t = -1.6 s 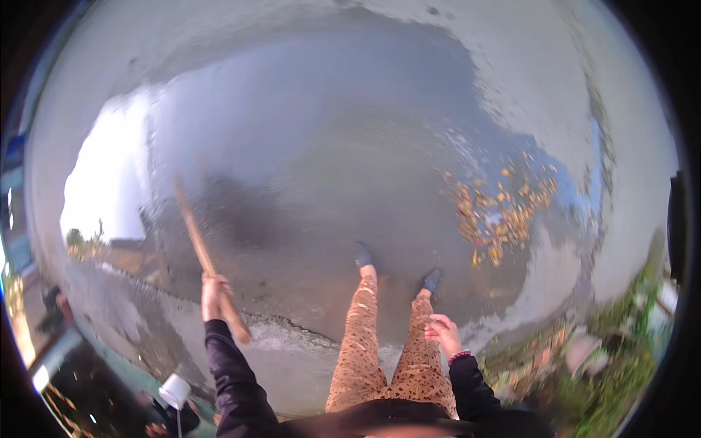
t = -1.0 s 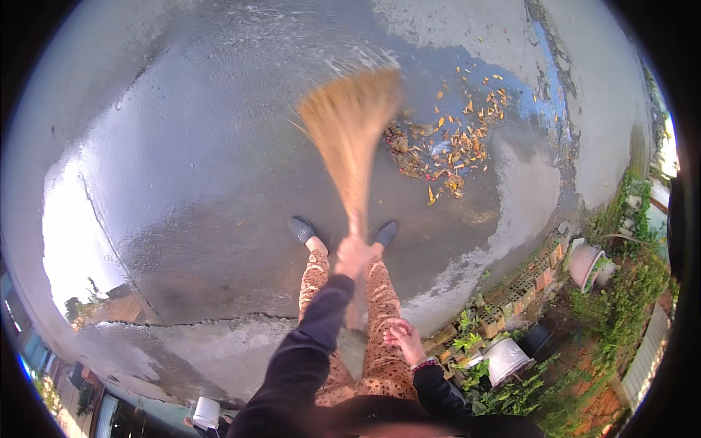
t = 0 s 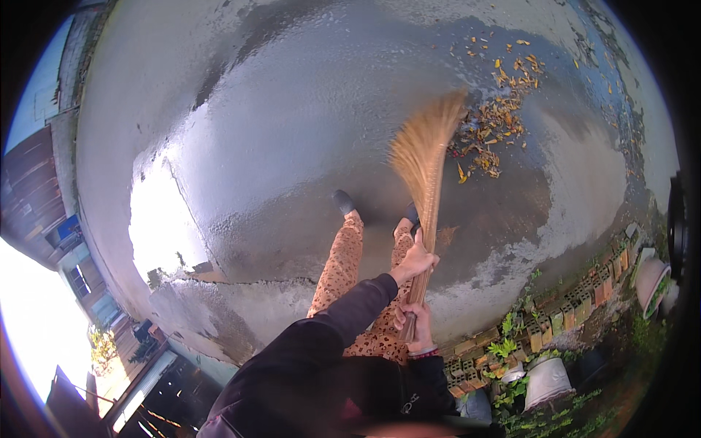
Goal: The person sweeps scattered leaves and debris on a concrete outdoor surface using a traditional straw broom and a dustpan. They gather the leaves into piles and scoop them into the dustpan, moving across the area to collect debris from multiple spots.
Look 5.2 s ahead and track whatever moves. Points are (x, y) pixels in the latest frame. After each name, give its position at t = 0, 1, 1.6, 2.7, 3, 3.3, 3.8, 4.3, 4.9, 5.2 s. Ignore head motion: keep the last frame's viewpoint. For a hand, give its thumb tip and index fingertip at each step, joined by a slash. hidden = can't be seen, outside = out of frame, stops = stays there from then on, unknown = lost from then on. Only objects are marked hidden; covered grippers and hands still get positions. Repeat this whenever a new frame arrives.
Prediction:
straw broom: (427, 175) (208, 69) (404, 17) (509, 89) (527, 1) (547, 21) outside outside (558, 7) hidden
pile of dry leaves and debris: (487, 123) (495, 120) (495, 120) (487, 153) (489, 142) stops
left hand: (429, 259)/(414, 226) (223, 73)/(225, 77) (346, 73)/(355, 47) (470, 82)/(480, 69) outside (512, 18)/(519, 8) outside outside outside outside
right hand: (402, 305)/(400, 301) (411, 243)/(413, 245) (389, 171)/(408, 169) (403, 119)/(417, 126) (461, 113)/(457, 117) (423, 104)/(420, 109) (477, 53)/(474, 56) (478, 22)/(475, 29) outside/(512, 5) (496, 1)/(512, 35)

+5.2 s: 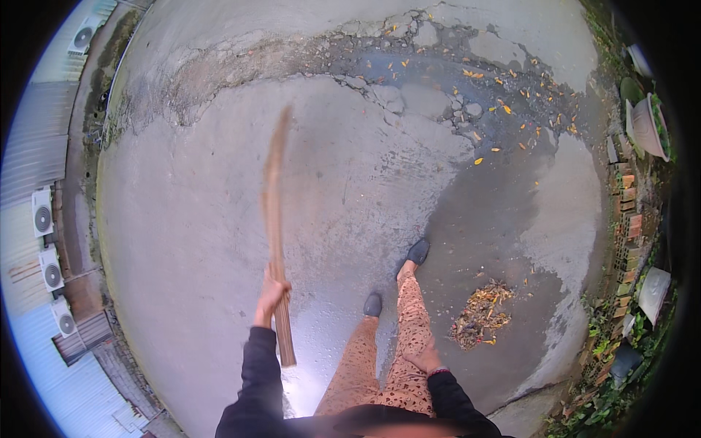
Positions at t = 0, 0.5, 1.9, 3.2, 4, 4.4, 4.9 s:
straw broom: (274, 214) (394, 151) (441, 62) (421, 50) (481, 57) (514, 87) (552, 144)
left hand: (288, 283)/(277, 264) (408, 224)/(387, 199) (398, 95)/(398, 82) (432, 103)/(415, 101) (475, 109)/(457, 93) (481, 108)/(475, 92) (513, 157)/(512, 140)
right hand: (405, 358)/(434, 338) (418, 349)/(443, 336) (441, 145)/(437, 146) (436, 89)/(431, 97) (486, 95)/(482, 98) (470, 84)/(465, 85) (499, 127)/(490, 128)

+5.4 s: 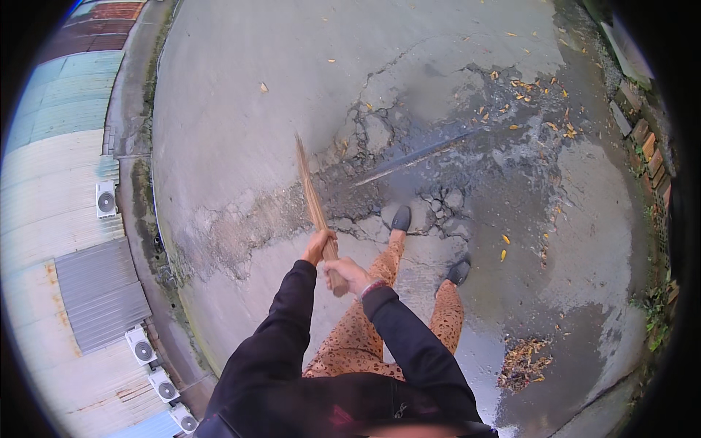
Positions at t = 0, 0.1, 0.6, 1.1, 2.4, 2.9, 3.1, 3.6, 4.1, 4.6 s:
straw broom: (314, 206) (325, 192) (362, 171) (388, 169) (457, 137) (262, 127) (230, 132) (281, 66) (459, 82) (464, 88)
left hand: (337, 237)/(335, 236) (346, 223)/(344, 221) (339, 245)/(341, 218) (375, 240)/(375, 218) (424, 192)/(433, 163) (271, 160)/(272, 158) (241, 141)/(244, 145) (298, 79)/(294, 82) (422, 120)/(436, 101) (433, 134)/(432, 117)
right hand: (326, 266)/(327, 269) (334, 247)/(336, 249) (289, 276)/(307, 265) (324, 264)/(330, 261) (394, 260)/(398, 255) (469, 309)/(470, 308) (460, 312)/(460, 312) (331, 167)/(336, 168) (355, 241)/(360, 240) (390, 259)/(390, 253)

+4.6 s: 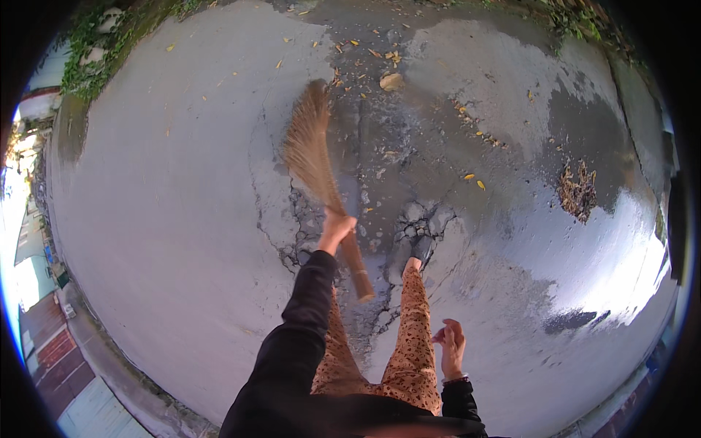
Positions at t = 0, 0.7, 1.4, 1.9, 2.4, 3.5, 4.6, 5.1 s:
straw broom: (317, 164) (402, 135) (414, 134) (401, 128) (349, 111) (386, 94) (383, 152) (468, 218)
left hand: (351, 224)/(331, 211) (407, 198)/(402, 196) (383, 194)/(381, 163) (384, 197)/(374, 169) (342, 178)/(334, 155) (368, 155)/(359, 128) (376, 235)/(371, 215) (440, 319)/(433, 281)
right hand: (450, 328)/(443, 322) (396, 232)/(396, 235) (354, 213)/(353, 216) (357, 222)/(357, 225) (315, 203)/(315, 206) (343, 172)/(343, 173) (345, 280)/(345, 275) (410, 359)/(412, 343)

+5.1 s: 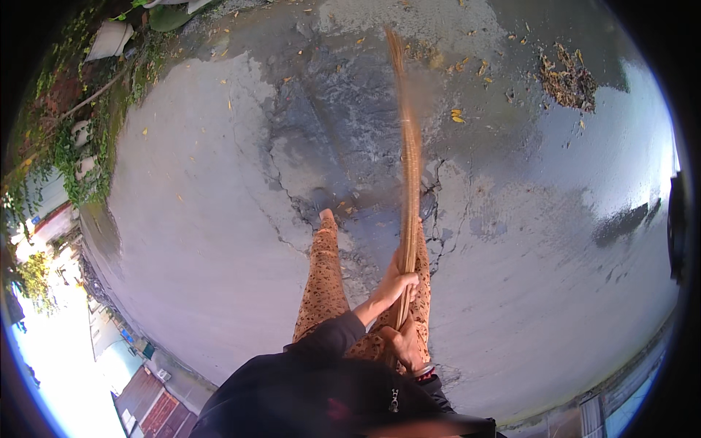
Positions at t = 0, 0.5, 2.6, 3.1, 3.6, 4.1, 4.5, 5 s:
straw broom: (411, 170) (398, 198) (469, 228) (415, 248) (477, 229) (519, 220) (492, 253) (448, 243)
left hand: (415, 280)/(404, 243) (418, 268)/(408, 245) (489, 285)/(473, 262) (455, 270)/(443, 260) (496, 311)/(477, 285) (522, 306)/(506, 279) (532, 304)/(516, 290) (484, 284)/(463, 272)
right hand: (388, 326)/(393, 309) (400, 311)/(400, 310) (474, 330)/(474, 331) (461, 310)/(461, 312) (480, 350)/(479, 340) (501, 344)/(500, 345) (530, 343)/(527, 350) (495, 331)/(490, 330)

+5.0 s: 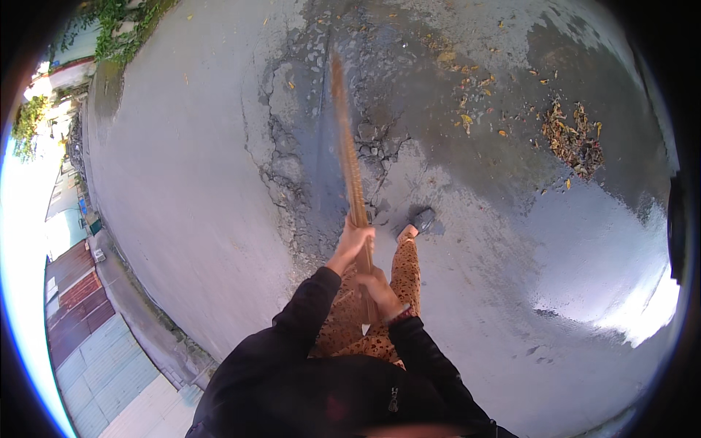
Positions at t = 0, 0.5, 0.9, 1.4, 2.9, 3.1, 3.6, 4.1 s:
straw broom: (352, 170) (445, 128) (318, 56) (379, 65) (520, 183) (508, 171) (448, 119) (316, 109)
left hand: (374, 232)/(362, 214) (435, 204)/(432, 177) (331, 103)/(329, 102) (341, 139)/(342, 111) (500, 249)/(498, 227) (487, 246)/(483, 225) (422, 208)/(418, 171) (356, 164)/(358, 159)
right hand: (359, 277)/(357, 276) (392, 230)/(393, 227) (305, 127)/(306, 131) (294, 164)/(297, 164) (472, 274)/(471, 273) (451, 282)/(451, 277) (370, 239)/(373, 231) (334, 186)/(336, 189)

